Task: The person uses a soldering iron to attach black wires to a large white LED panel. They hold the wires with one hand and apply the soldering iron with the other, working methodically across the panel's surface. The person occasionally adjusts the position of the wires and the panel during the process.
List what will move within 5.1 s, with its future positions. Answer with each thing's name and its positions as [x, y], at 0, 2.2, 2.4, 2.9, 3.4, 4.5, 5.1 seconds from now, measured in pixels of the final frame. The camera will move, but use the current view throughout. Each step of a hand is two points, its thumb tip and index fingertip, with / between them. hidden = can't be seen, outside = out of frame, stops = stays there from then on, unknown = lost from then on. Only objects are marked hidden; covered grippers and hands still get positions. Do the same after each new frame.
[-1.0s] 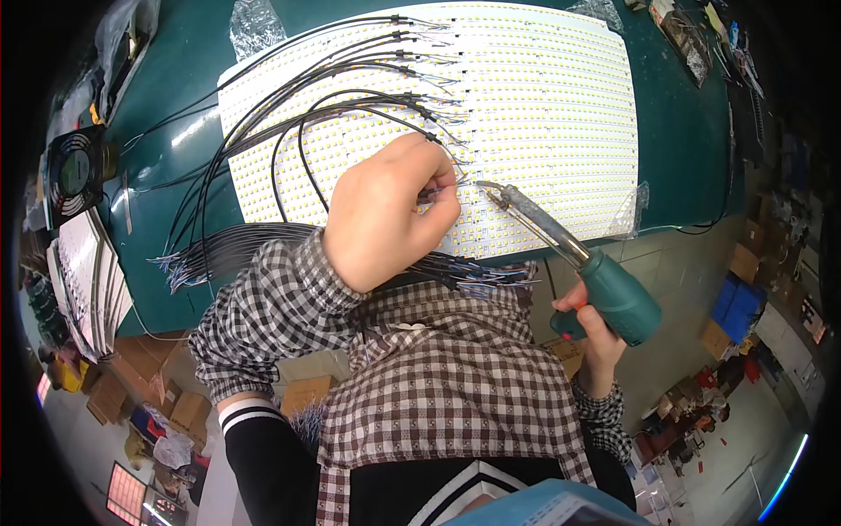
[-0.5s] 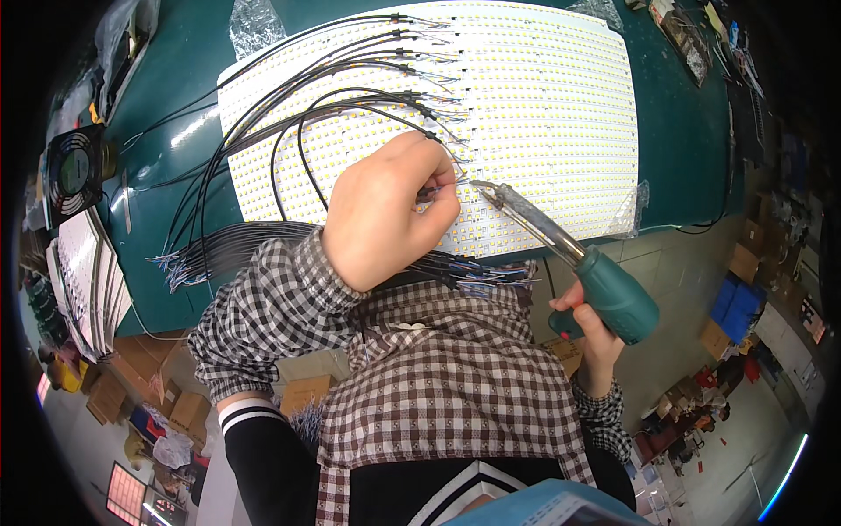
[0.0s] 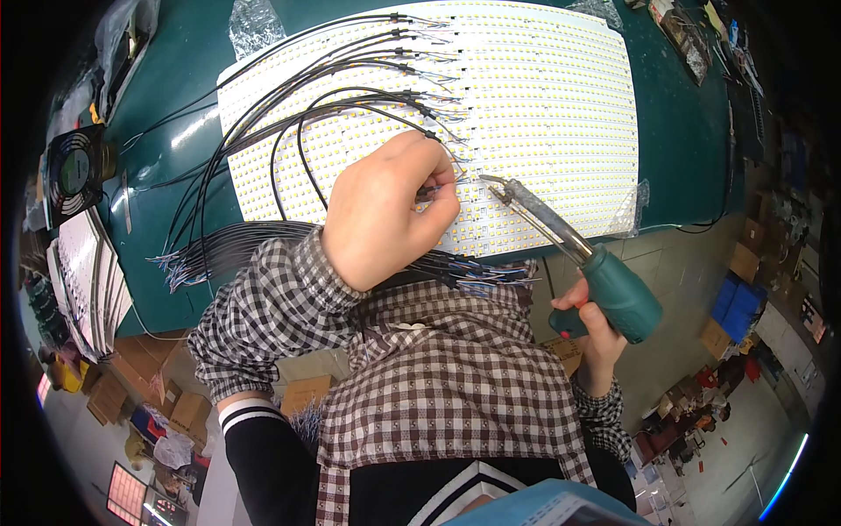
green soldering gun: [602, 270] [603, 268] [606, 267] [636, 261] [638, 261] [630, 268] [617, 280]
black cable with thin leads: hidden hidden hidden [290, 226] [288, 208] [291, 187] [292, 188]
right hand: [582, 306]/[577, 272] [583, 307]/[581, 265] [586, 306]/[585, 262] [623, 297]/[613, 254] [621, 299]/[617, 255] [614, 308]/[608, 264] [602, 320]/[595, 273]

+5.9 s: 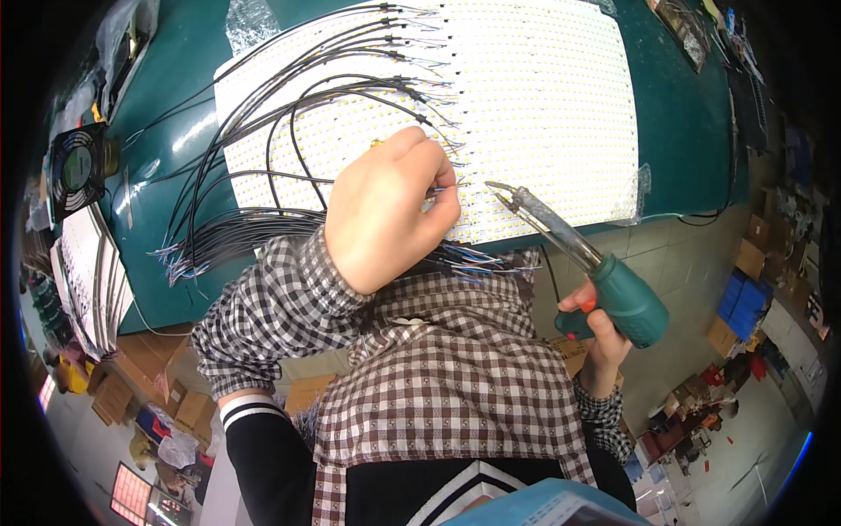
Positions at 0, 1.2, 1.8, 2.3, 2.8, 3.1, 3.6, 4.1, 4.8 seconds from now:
green soldering gun: [608, 274] [594, 273] [587, 274] [607, 270] [607, 268] [598, 270] [593, 270] [596, 272] [621, 269]
right hand: [593, 315]/[585, 275] [568, 314]/[578, 278] [559, 313]/[575, 276] [587, 308]/[581, 273] [589, 308]/[580, 276] [578, 310]/[572, 291] [575, 307]/[569, 291] [578, 308]/[572, 282] [604, 307]/[600, 262]

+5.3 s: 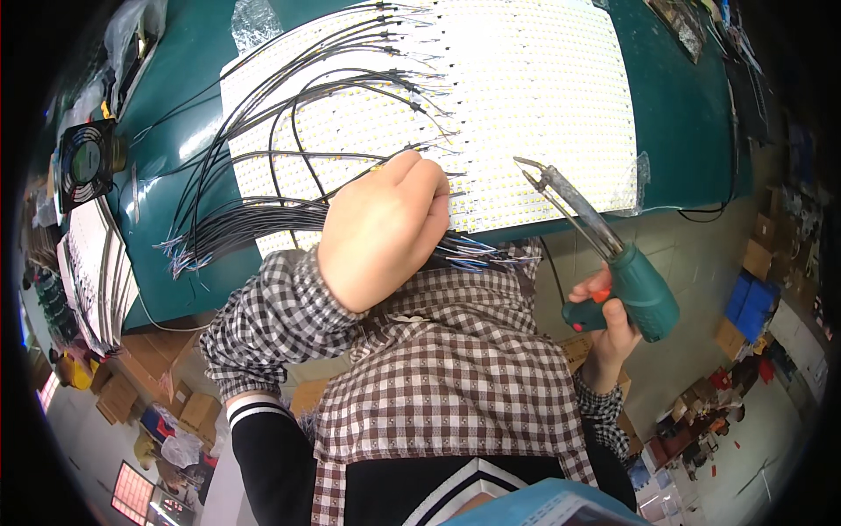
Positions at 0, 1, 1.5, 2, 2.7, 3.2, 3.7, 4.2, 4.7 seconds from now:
green soldering gun: [627, 263] [599, 277] [587, 279] [584, 280] [604, 271] [602, 274] [597, 275] stops
right hand: [609, 302]/[603, 264] [574, 319]/[580, 281] [555, 319]/[575, 278] [555, 318]/[572, 282] [584, 313]/[584, 265] [582, 316]/[576, 288] [581, 314]/[574, 294] [582, 315]/[573, 294] [564, 319]/[576, 281]

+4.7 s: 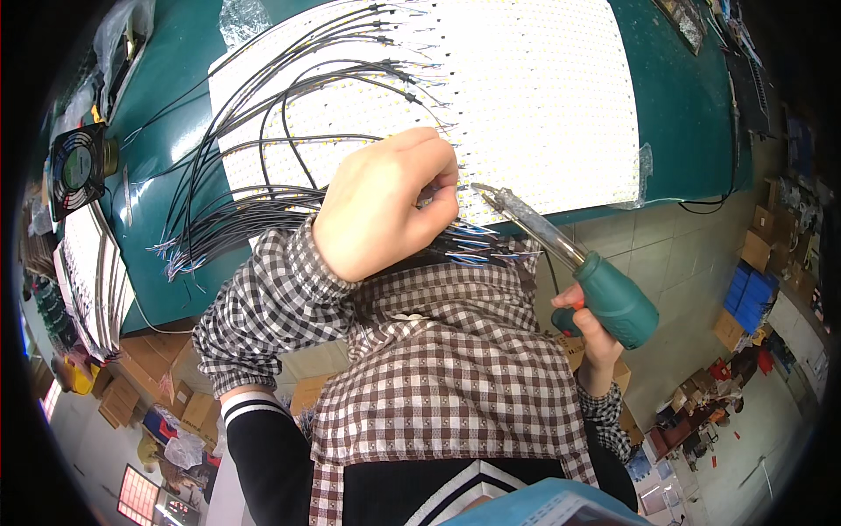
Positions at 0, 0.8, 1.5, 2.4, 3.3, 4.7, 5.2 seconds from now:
green soldering gun: [594, 271] [591, 273] [596, 272] [610, 266] [616, 261] [612, 266] [599, 275]
left hand: [442, 189]/[440, 183] [440, 191]/[438, 185] [440, 190]/[438, 186] [427, 224]/[432, 216] [434, 219]/[440, 209] [429, 208]/[432, 203] [429, 207]/[429, 201]
right hand: [566, 314]/[578, 276] [559, 313]/[579, 271] [561, 313]/[582, 271] [593, 307]/[585, 279] [599, 298]/[594, 251] [594, 308]/[592, 259] [573, 319]/[580, 277]

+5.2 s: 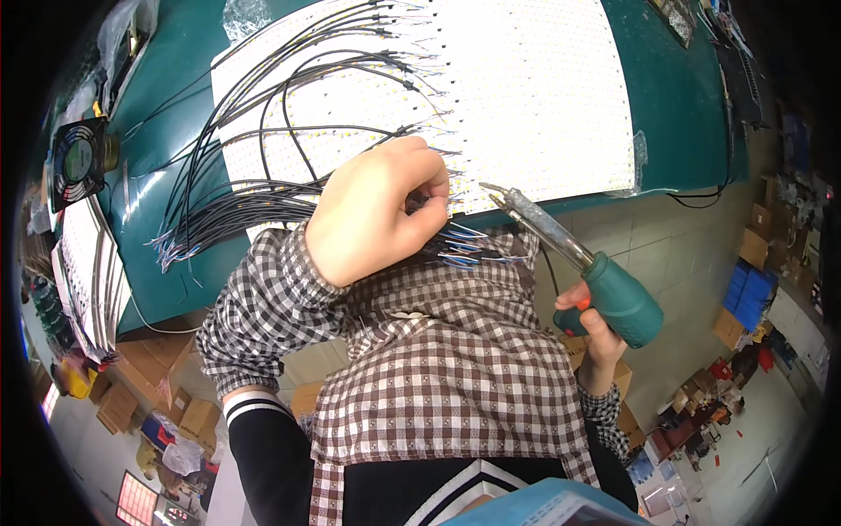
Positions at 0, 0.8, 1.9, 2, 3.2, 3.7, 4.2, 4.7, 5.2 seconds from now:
green soldering gun: [602, 271] [588, 274] [609, 265] [609, 265] [592, 269] [586, 273] [585, 275] [595, 273] [614, 265]
right hand: [577, 316]/[583, 274] [557, 316]/[581, 271] [588, 309]/[588, 267] [588, 309]/[589, 265] [575, 308]/[571, 288] [553, 313]/[577, 269] [551, 316]/[574, 274] [577, 312]/[572, 292] [597, 305]/[593, 260]

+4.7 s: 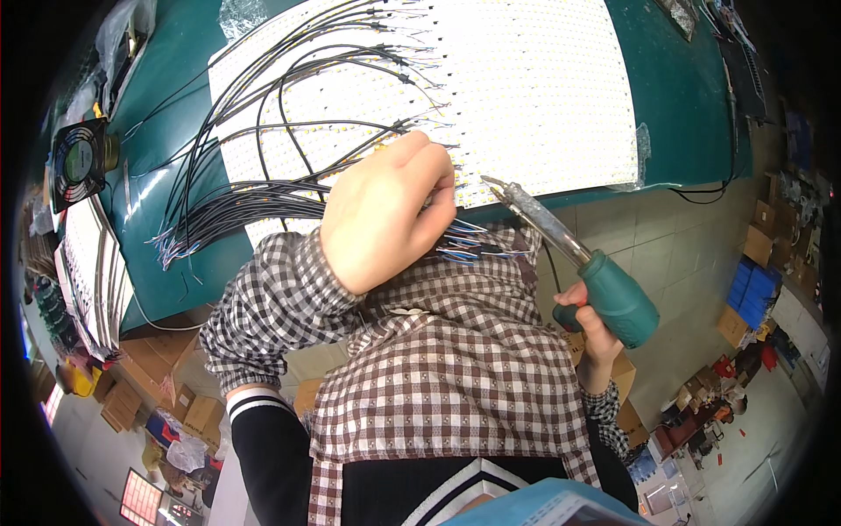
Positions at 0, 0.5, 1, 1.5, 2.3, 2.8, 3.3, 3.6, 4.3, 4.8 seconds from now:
green soldering gun: [598, 270] [617, 261] [616, 263] [600, 270] [583, 272] [582, 273] [598, 268] [609, 266] [594, 272] [588, 272]
left hand: [439, 193]/[436, 189] [443, 211]/[451, 202] [426, 196]/[431, 191] [428, 201]/[431, 194] [428, 200]/[431, 191] [428, 200]/[432, 191] [426, 203]/[431, 195] [435, 199]/[436, 191] [438, 194]/[435, 189] unknown
right hand: [579, 308]/[575, 288] [599, 302]/[596, 256] [598, 303]/[596, 255] [576, 313]/[579, 276] [553, 314]/[572, 272] [553, 315]/[572, 274] [581, 306]/[574, 282] [585, 308]/[586, 270] [566, 314]/[575, 277] [556, 312]/[581, 265]

